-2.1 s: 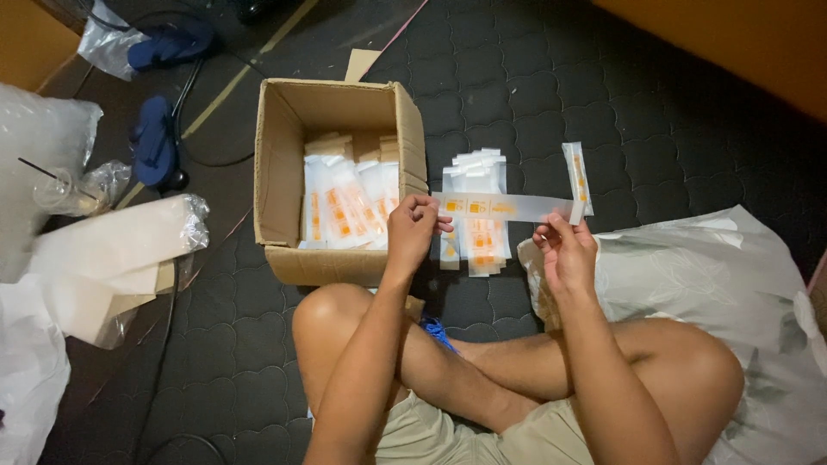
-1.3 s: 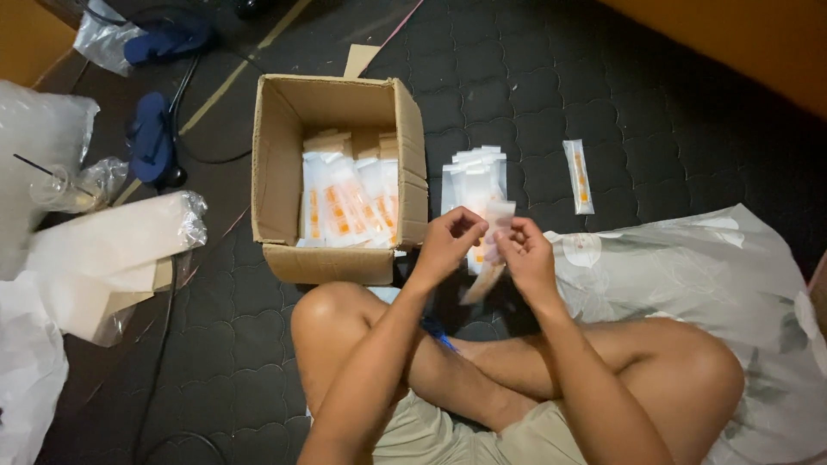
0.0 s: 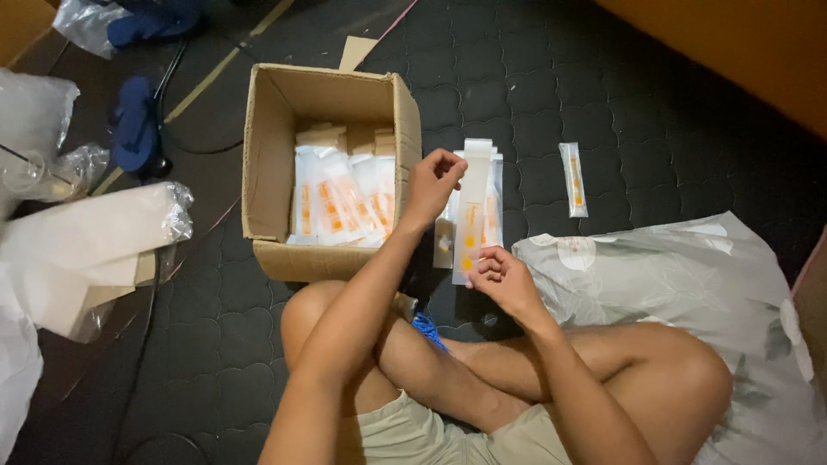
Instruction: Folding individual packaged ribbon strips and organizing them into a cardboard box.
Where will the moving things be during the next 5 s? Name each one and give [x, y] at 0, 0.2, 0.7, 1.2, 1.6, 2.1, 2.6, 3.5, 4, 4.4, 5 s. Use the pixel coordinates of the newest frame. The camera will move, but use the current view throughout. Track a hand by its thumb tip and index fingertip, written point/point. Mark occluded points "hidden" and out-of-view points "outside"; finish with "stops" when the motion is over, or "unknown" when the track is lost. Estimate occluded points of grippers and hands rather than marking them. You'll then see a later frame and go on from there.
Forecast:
translucent strip packet with orange print: [472, 212] [468, 212] [466, 213] [491, 240] [500, 235] [471, 222] [464, 220] [465, 216] [517, 217] [519, 248] [506, 213]
left hand: [464, 164]/[463, 165] [459, 165]/[459, 167] [457, 166]/[457, 167] [472, 239]/[469, 243] [495, 210]/[494, 200] [463, 168]/[461, 166] [460, 163]/[460, 162] [451, 162]/[451, 162] [442, 203]/[444, 203] [485, 241]/[488, 239] [432, 209]/[434, 207]
right hand: [470, 277]/[475, 255] [468, 279]/[472, 255] [466, 279]/[469, 271] [509, 242]/[502, 238] [528, 223]/[504, 218] [492, 243]/[471, 243] [479, 269]/[461, 276] [478, 265]/[474, 275] [550, 228]/[547, 231] [493, 239]/[498, 243] [550, 220]/[556, 222]

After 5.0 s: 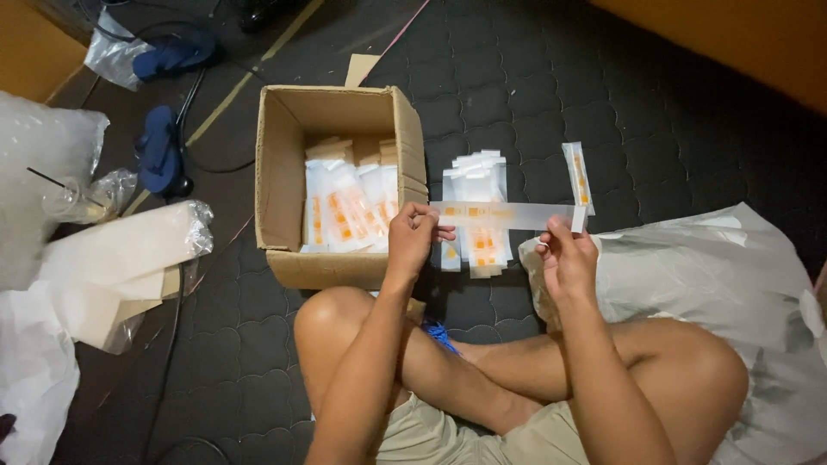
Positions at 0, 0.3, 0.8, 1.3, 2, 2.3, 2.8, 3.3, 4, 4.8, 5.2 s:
translucent strip packet with orange print: [507, 216] [508, 216] [509, 216] [509, 217] [496, 256] [486, 247] [474, 229] [474, 229] [467, 213] [527, 246] [477, 219]
left hand: [433, 215]/[436, 213] [434, 216]/[436, 214] [435, 217]/[437, 214] [435, 218]/[437, 216] [493, 230]/[494, 230] [477, 200]/[475, 206] [466, 181]/[465, 187] [464, 183]/[464, 189] [446, 179]/[444, 174] [471, 238]/[471, 237] [420, 219]/[419, 216]
right hand: [550, 221]/[557, 223] [551, 221]/[556, 222] [552, 221]/[558, 221] [553, 221]/[560, 221] [497, 240]/[503, 228] [482, 254]/[487, 238] [470, 289]/[468, 273] [470, 290]/[468, 276] [488, 269]/[489, 266] [506, 241]/[511, 244] [550, 225]/[555, 223]

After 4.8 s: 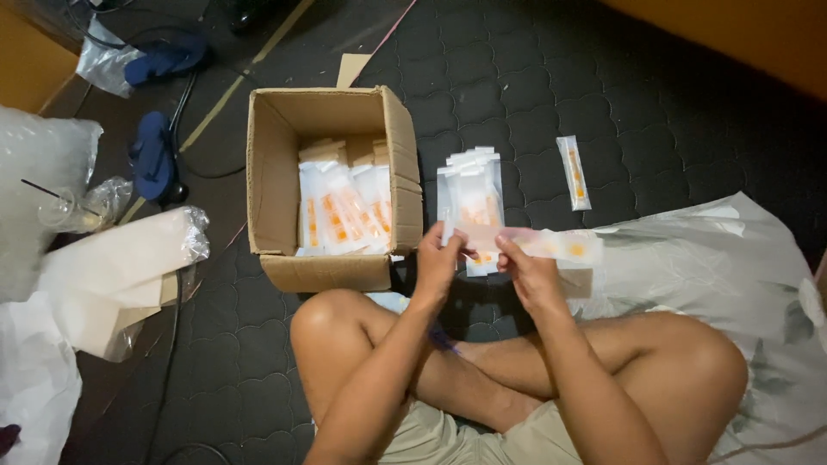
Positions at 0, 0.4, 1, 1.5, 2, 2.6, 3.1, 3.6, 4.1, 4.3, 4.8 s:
translucent strip packet with orange print: [519, 243] [469, 217] [474, 215] [471, 215] [516, 264] [488, 255] [470, 224] [471, 226] [469, 226] [467, 228] [461, 256]
left hand: [463, 237]/[463, 236] [411, 219]/[410, 216] [415, 216]/[417, 216] [413, 215]/[415, 214] [478, 304]/[478, 291] [478, 212]/[474, 217] [459, 169]/[455, 173] [462, 170]/[459, 174] [458, 172]/[457, 173] [458, 173]/[456, 174] [446, 207]/[445, 208]
right hand: [499, 239]/[504, 241] [542, 221]/[547, 218] [549, 221]/[550, 213] [539, 226]/[542, 218] [551, 213]/[552, 208] [490, 243]/[499, 216] [481, 273]/[483, 252] [478, 276]/[478, 263] [476, 276]/[471, 268] [474, 278]/[469, 272] [470, 300]/[470, 291]

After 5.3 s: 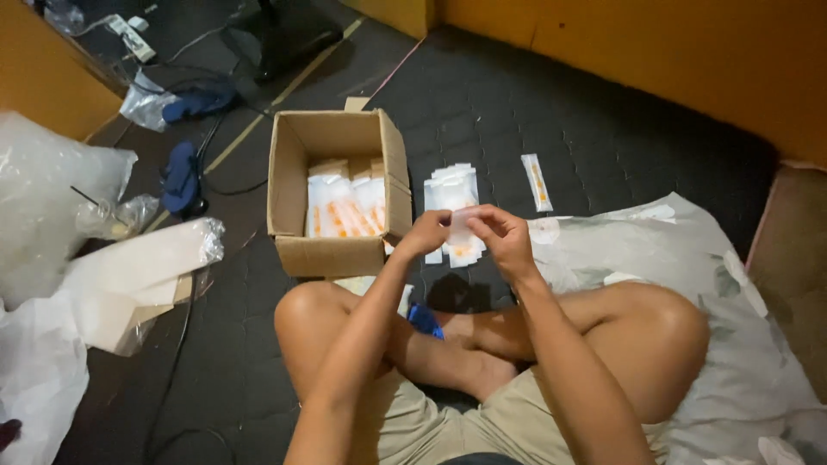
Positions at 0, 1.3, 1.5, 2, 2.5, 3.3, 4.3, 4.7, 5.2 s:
translucent strip packet with orange print: [461, 230] [446, 199] [446, 196] [449, 214] [448, 214] hidden hidden hidden hidden
translucent strip packet with orange print: hidden hidden hidden hidden hidden hidden [332, 172] [379, 184] [444, 211]
left hand: [456, 227]/[459, 223] [446, 161]/[445, 162] [447, 158]/[444, 158] [443, 180]/[439, 181] [427, 192]/[417, 170] [330, 203]/[327, 195] [318, 170]/[301, 167] [367, 174]/[364, 176] [442, 204]/[442, 202]
right hand: [466, 220]/[462, 216] [454, 238]/[441, 244] [452, 238]/[439, 244] [447, 246]/[440, 250] [439, 257]/[439, 255] [346, 194]/[342, 194] [330, 187]/[333, 177] [392, 204]/[393, 201] [449, 212]/[448, 202]

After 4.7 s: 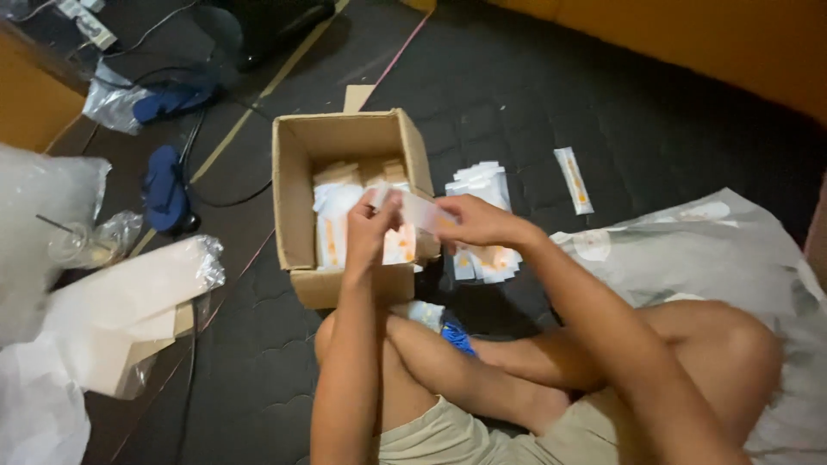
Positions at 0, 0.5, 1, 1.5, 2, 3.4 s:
translucent strip packet with orange print: [416, 211] [496, 240] [499, 229] [496, 223] [499, 220] [517, 239]
left hand: [400, 198]/[394, 199] [493, 231]/[492, 228] [448, 219]/[447, 215] [450, 219]/[448, 215] [453, 212]/[453, 208] [514, 203]/[512, 199]
right hand: [437, 237]/[436, 233] [504, 242]/[501, 229] [557, 241]/[554, 228] [561, 227]/[560, 216] [566, 225]/[565, 215] [516, 241]/[520, 214]

